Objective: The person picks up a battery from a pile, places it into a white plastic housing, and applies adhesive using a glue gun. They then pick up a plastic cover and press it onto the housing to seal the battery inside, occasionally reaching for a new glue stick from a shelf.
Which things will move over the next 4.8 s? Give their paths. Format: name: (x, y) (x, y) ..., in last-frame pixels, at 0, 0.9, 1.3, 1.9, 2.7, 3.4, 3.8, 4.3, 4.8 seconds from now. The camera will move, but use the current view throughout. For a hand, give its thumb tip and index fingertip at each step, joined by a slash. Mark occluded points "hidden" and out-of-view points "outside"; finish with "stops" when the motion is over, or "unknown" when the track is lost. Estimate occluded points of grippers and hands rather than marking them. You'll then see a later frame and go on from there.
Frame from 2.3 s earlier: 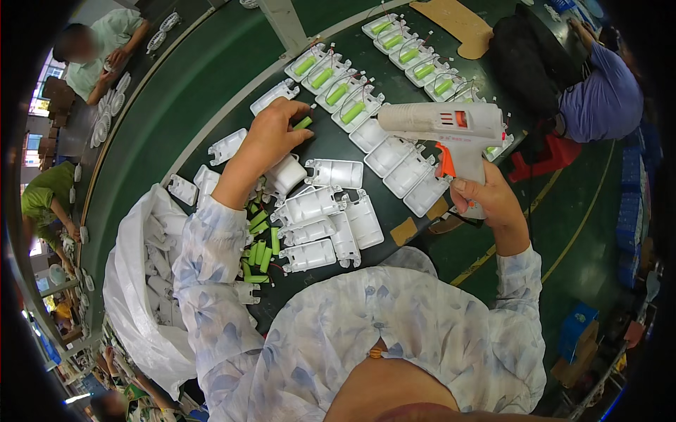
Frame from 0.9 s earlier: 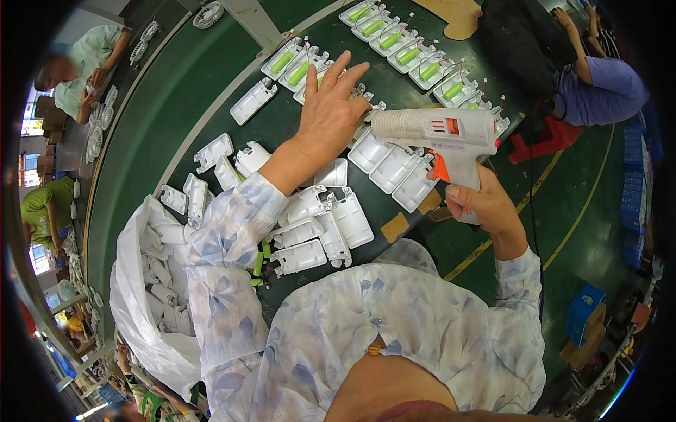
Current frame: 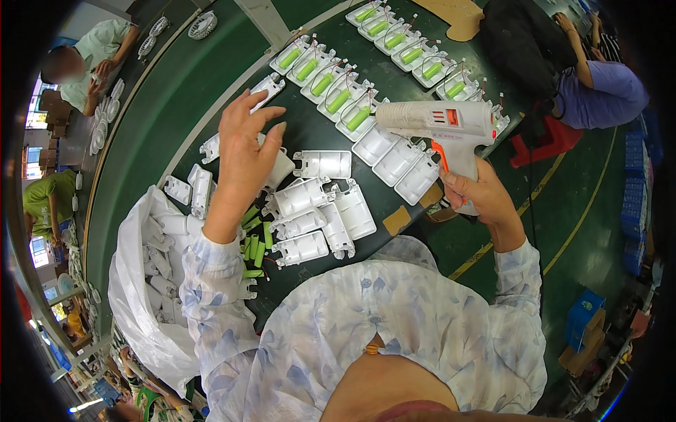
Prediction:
white glue gun with orange trigger: (448, 127) (455, 128) (454, 129) (460, 133) (441, 124) (442, 129) (442, 130) (443, 133) (448, 141)
left hand: (279, 127)/(278, 112) (230, 190)/(220, 187) (246, 184)/(239, 176) (212, 182)/(211, 177) (59, 152)/(51, 143) unknown
right hand: (446, 175)/(442, 172) (457, 182)/(440, 151) (454, 186)/(438, 162) (474, 188)/(436, 149) (455, 178)/(427, 150) (451, 177)/(426, 149) (450, 181)/(424, 154) (454, 187)/(423, 160) (458, 195)/(429, 167)

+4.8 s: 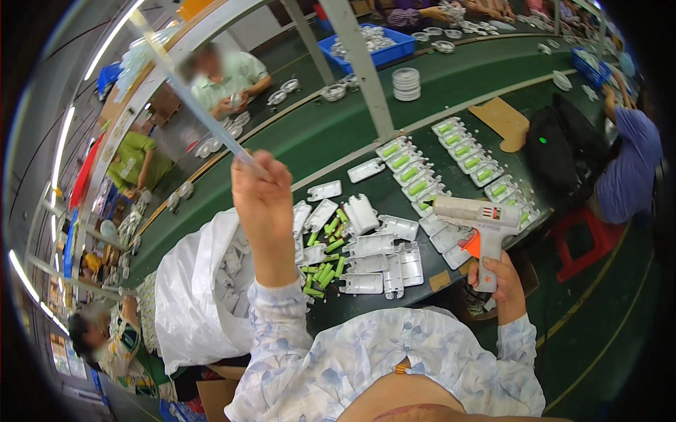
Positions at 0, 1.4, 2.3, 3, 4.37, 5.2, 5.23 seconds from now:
white glue gun with orange trigger: (485, 220) (446, 234) (500, 212) stops
long translucent glue stick: (192, 100) (571, 192) (584, 218) (580, 217) (579, 223) stops
white plastic housing: (361, 213) (361, 213) (361, 213) (377, 212) (365, 175) stops
white plastic housing: hidden hidden hidden (388, 213) (388, 213) (373, 191) (373, 190)
left hand: (242, 167)/(244, 147) (478, 206)/(469, 196) (356, 227)/(345, 228) (368, 208)/(367, 193) (361, 175)/(352, 170) (372, 186)/(362, 185) (371, 185)/(361, 183)
right hand: (487, 259)/(470, 242) (432, 248)/(430, 232) (496, 251)/(489, 229) (496, 249)/(488, 231) stops

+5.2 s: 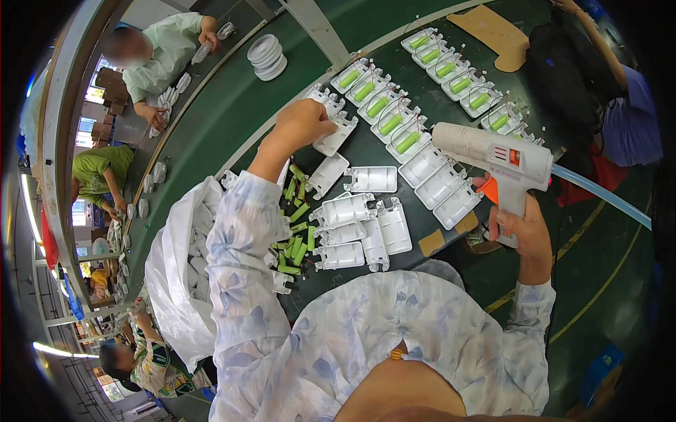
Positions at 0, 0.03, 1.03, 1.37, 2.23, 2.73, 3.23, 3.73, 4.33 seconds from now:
white glue gun with orange trigger: (503, 159) (502, 158) (508, 163) (506, 165) (515, 169) stops
green battery with wire lead: hidden hidden hidden hidden hidden (292, 172) (237, 191) (276, 169) (287, 170)
white plastic housing: (327, 175) (327, 175) (349, 160) (347, 146) stops
left hand: (333, 129)/(322, 129) (332, 127)/(320, 127) (332, 169)/(336, 163) (334, 140)/(338, 137) (301, 189)/(296, 188) (283, 176)/(291, 164) (249, 192)/(238, 186) (279, 170)/(273, 158) (296, 166)/(296, 159)
right hand: (501, 213)/(487, 185) (501, 212)/(487, 184) (504, 216)/(491, 185) (502, 219)/(490, 186) (510, 225)/(496, 183) unknown

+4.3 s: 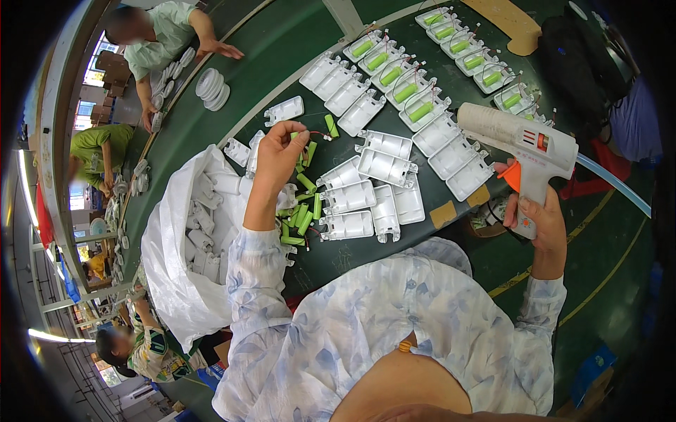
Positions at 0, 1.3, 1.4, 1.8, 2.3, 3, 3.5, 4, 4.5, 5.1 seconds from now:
white glue gun with orange trigger: (527, 145) (524, 141) (525, 143) (529, 148) (519, 149) (498, 158) (508, 157) (511, 164) (511, 153) (515, 158)
green battery with wire lead: (295, 137) hidden hidden (294, 158) (325, 147) hidden hidden hidden (433, 135) (433, 135)
green battery with wire lead: (332, 126) (332, 126) (332, 126) (332, 126) (332, 126) (332, 126) (332, 126) (332, 126) (331, 135) (330, 144)
left hand: (304, 133)/(305, 127) (304, 133)/(306, 140) (300, 132)/(303, 139) (295, 126)/(302, 135) (328, 147)/(333, 137) (342, 139)/(347, 130) (430, 122)/(430, 117) (437, 128)/(440, 121) (373, 120)/(376, 101) (323, 151)/(328, 141)
right hand: (524, 199)/(511, 164) (521, 194)/(507, 159) (521, 195)/(507, 160) (527, 201)/(514, 166) (518, 202)/(508, 176) (502, 204)/(495, 192) (507, 207)/(498, 192) (509, 214)/(497, 196) (505, 202)/(497, 189) (511, 210)/(501, 192)

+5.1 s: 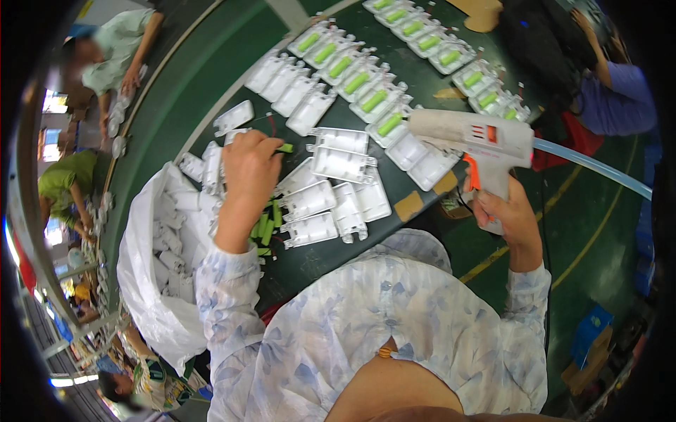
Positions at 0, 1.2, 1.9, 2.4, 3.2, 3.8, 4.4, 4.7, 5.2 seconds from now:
white glue gun with orange trigger: (482, 139) (487, 167) (494, 180) (498, 182) (516, 192) (493, 171) (492, 175) (504, 182) (509, 196)
long translucent glue stick: (595, 165) (602, 190) (600, 210) (594, 212) (607, 242) (605, 217) (603, 221) (607, 224) (609, 239)
green battery with wire lead: (282, 148) hidden (413, 151) (412, 149) stops
green battery with wire lead: hidden hidden hidden hidden hidden hidden (243, 146) (245, 156) (225, 160)
left hand: (277, 156)/(281, 145) (283, 156)/(284, 150) (414, 135)/(414, 132) (419, 144)/(432, 123) (484, 243)/(504, 223) (264, 153)/(253, 150) (227, 137)/(240, 132) (241, 146)/(246, 147) (206, 153)/(215, 146)
right hand: (482, 195)/(470, 176) (487, 219)/(481, 209) (492, 233)/(479, 200) (493, 237)/(482, 203) (496, 243)/(489, 214) (486, 222)/(477, 202) (487, 224)/(476, 210) (499, 233)/(486, 201) (505, 248)/(495, 223)

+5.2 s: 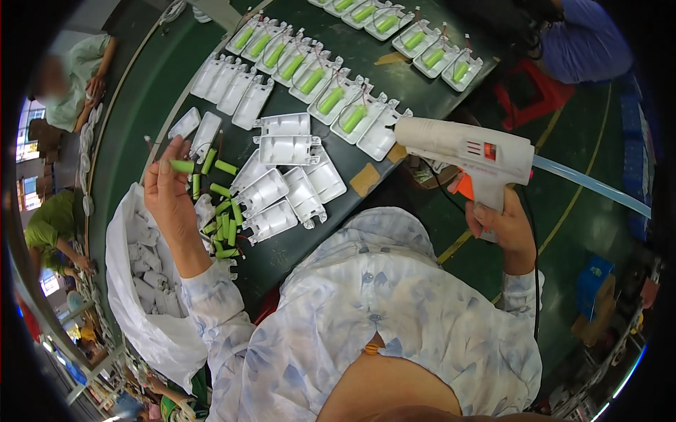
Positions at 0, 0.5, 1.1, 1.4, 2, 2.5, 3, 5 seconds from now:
white glue gun with orange trigger: (475, 153) (471, 158) (474, 162) (476, 165) (477, 160) (477, 158) (470, 163) (404, 103)
long translucent glue stick: (595, 184) (589, 186) (586, 189) (584, 193) (585, 194) (587, 193) (580, 191) (506, 155)
green battery with wire lead: (182, 166) (272, 169) (321, 152) (346, 144) (392, 132) (380, 126) stops
white plastic housing: (252, 103) (252, 103) (252, 103) (252, 103) (252, 103) (252, 103) (252, 103) (265, 111)
left hand: (163, 162)/(170, 154) (275, 175)/(257, 135) (377, 132)/(382, 126) (388, 122)/(385, 121) (375, 130)/(380, 114) (346, 159)/(349, 143) (270, 110)/(258, 86) (268, 77)/(247, 36)
right hand: (479, 209)/(465, 184) (472, 213)/(461, 192) (475, 218)/(459, 194) (476, 220)/(460, 195) (475, 212)/(463, 189) (473, 208)/(461, 193) (470, 212)/(456, 181) (392, 158)/(370, 117)

